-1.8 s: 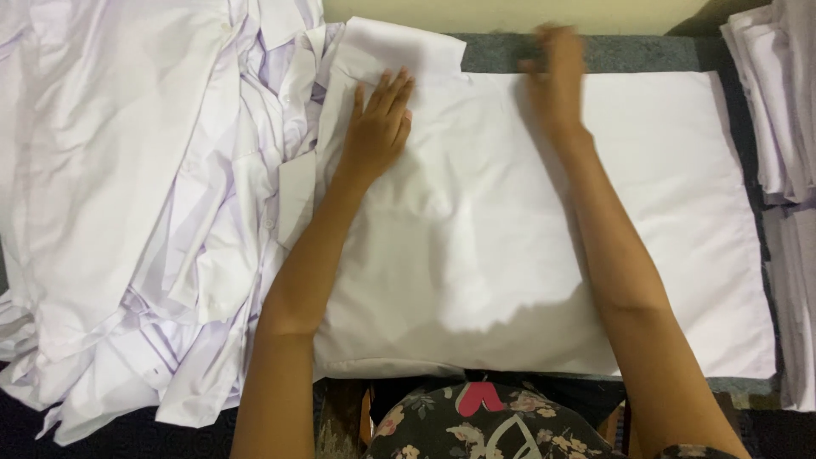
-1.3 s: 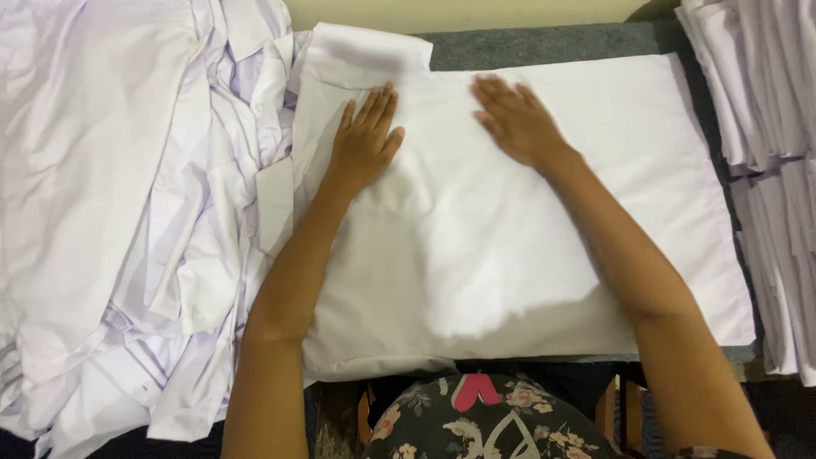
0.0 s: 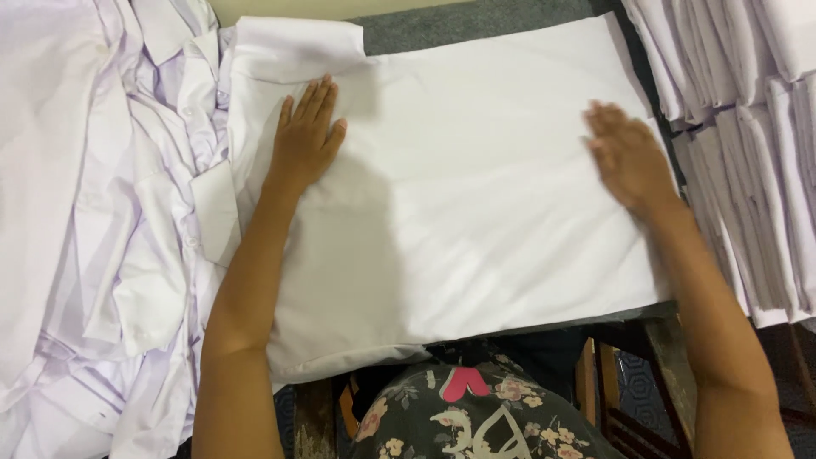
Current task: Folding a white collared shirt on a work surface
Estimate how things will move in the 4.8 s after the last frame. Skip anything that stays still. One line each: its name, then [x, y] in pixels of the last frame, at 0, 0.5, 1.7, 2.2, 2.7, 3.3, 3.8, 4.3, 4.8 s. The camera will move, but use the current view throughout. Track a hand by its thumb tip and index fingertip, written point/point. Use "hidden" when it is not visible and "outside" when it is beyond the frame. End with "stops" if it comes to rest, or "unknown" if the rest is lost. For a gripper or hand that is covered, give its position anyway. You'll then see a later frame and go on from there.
left hand: [341, 120]/[333, 82] [340, 188]/[335, 145] [352, 285]/[342, 243] [362, 280]/[348, 240] [362, 281]/[348, 241] [366, 284]/[349, 242] [435, 310]/[426, 260] [287, 321]/[263, 284] [290, 317]/[272, 280]
right hand: [591, 137]/[585, 110] [423, 243]/[403, 214] [467, 315]/[448, 281] [452, 365]/[437, 345] [560, 281]/[559, 243] [541, 326]/[535, 287] [519, 285]/[518, 253] [300, 343]/[271, 311] [457, 285]/[441, 252]

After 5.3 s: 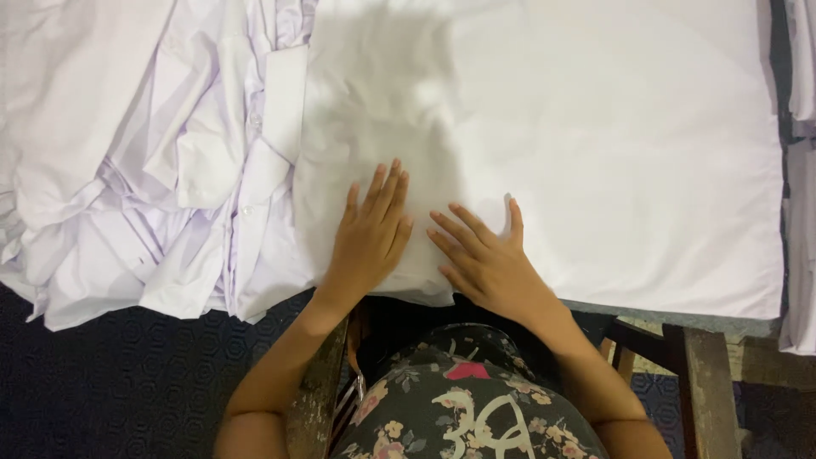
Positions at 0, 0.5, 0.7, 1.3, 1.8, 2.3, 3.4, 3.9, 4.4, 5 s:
left hand: [408, 219]/[406, 175] [411, 217]/[408, 173] [436, 226]/[439, 180] [463, 236]/[463, 189] [629, 249]/[623, 191] [640, 263]/[635, 207] [491, 166]/[486, 129] [493, 176]/[483, 133] [575, 165]/[577, 116] [586, 161]/[591, 111]
right hand: [441, 272]/[423, 236] [456, 281]/[461, 290] [446, 257]/[440, 227] [708, 244]/[724, 212] [576, 253]/[578, 210] [644, 276]/[667, 241] [464, 192]/[465, 149] [616, 180]/[617, 148] [589, 160]/[596, 115] [680, 163]/[691, 123]

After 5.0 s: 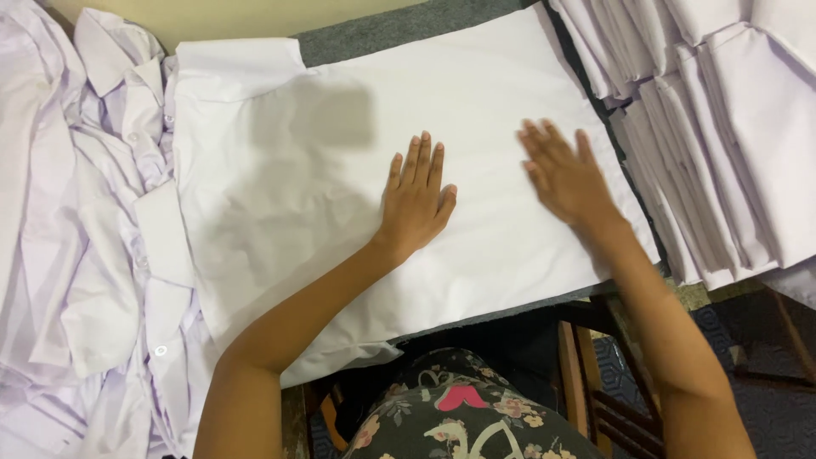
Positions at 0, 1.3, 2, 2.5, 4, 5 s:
left hand: [453, 190]/[441, 147] [461, 139]/[439, 102] [436, 125]/[424, 88] [452, 88]/[441, 56] [237, 130]/[216, 106] [371, 100]/[356, 72]
right hand: [524, 166]/[520, 131] [552, 102]/[555, 76] [546, 80]/[557, 54] [466, 82]/[459, 54] [243, 155]/[225, 123] [379, 101]/[370, 70]

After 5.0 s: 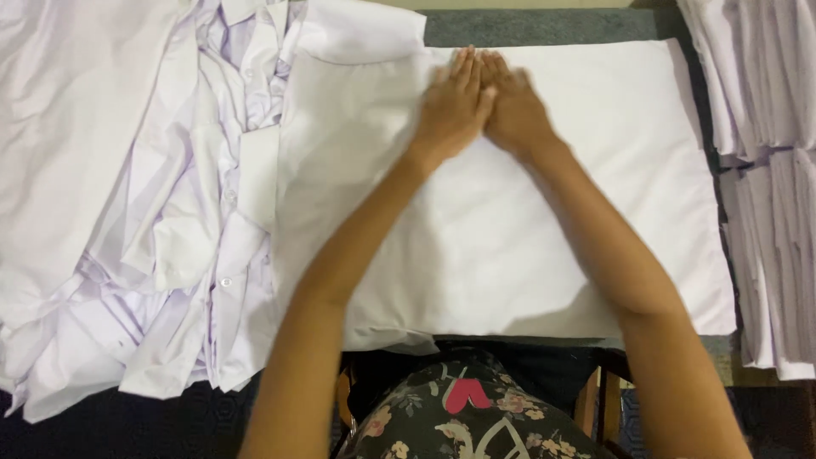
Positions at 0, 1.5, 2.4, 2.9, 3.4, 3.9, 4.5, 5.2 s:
left hand: [478, 89]/[470, 57] [326, 132]/[319, 103] [440, 157]/[430, 116] [464, 158]/[455, 116] [588, 172]/[588, 129] [483, 243]/[497, 200] [327, 200]/[308, 168] [394, 203]/[371, 163]
right hand: [486, 92]/[485, 58] [335, 162]/[326, 128] [509, 141]/[504, 111] [652, 138]/[661, 109] [662, 151]/[667, 121] [529, 202]/[522, 175] [334, 217]/[320, 185] [549, 188]/[556, 156]

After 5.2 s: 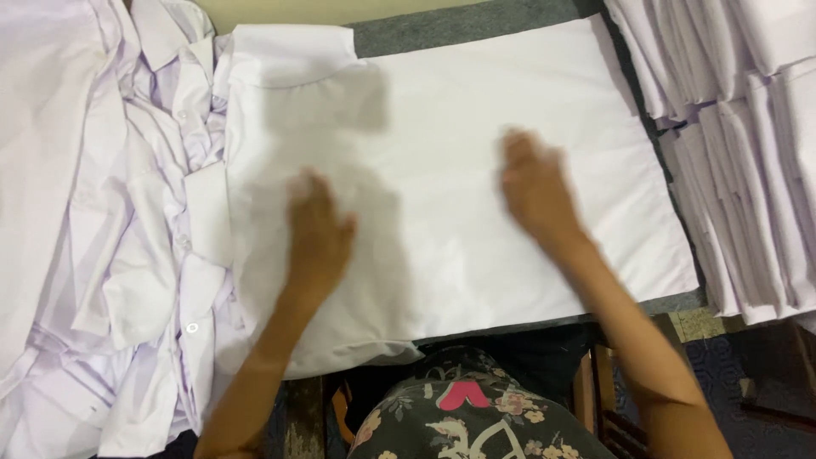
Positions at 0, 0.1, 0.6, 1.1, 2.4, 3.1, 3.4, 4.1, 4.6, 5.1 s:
left hand: [353, 219]/[323, 183] [411, 218]/[393, 176] [465, 228]/[458, 180] [516, 217]/[517, 171] [311, 281]/[283, 249] [392, 281]/[390, 243] [426, 302]/[435, 262] [356, 263]/[346, 224] [398, 266]/[401, 227] [426, 282]/[428, 242]
right hand: [502, 177]/[503, 145] [455, 201]/[447, 171] [613, 170]/[623, 138] [538, 233]/[535, 197] [429, 267]/[413, 240] [536, 233]/[532, 206] [485, 241]/[482, 221] [565, 233]/[560, 210] [419, 317]/[403, 303] [544, 275]/[545, 245]

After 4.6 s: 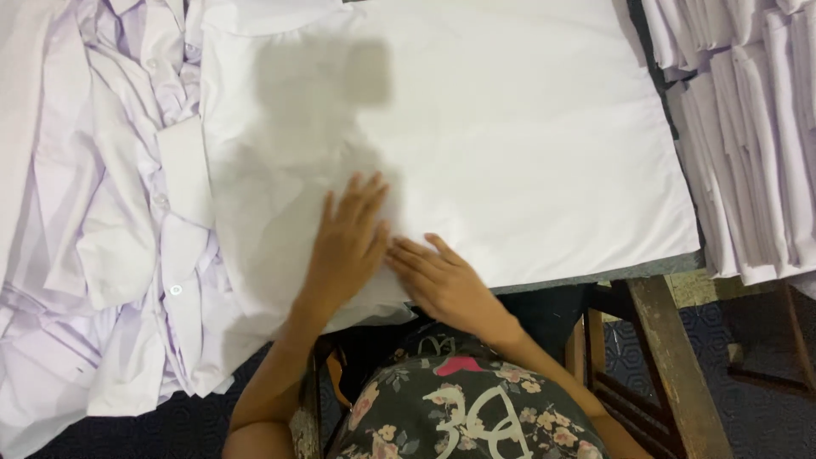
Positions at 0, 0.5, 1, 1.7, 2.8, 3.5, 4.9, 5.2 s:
white collared shirt: [433, 143] [433, 143] [433, 143] [433, 143] [433, 143] [433, 143] [440, 166] [437, 158]
left hand: [388, 230]/[391, 190] [417, 247]/[419, 205] [420, 246]/[418, 203] [425, 249]/[427, 207] [199, 300]/[213, 276] [258, 345]/[268, 303] [246, 312]/[259, 286] [232, 311]/[257, 290]
right hand: [409, 282]/[393, 267] [539, 239]/[541, 208] [459, 303]/[451, 257] [475, 289]/[467, 271] [667, 222]/[659, 201] [530, 255]/[499, 286] [605, 288]/[590, 247] [686, 273]/[669, 235]

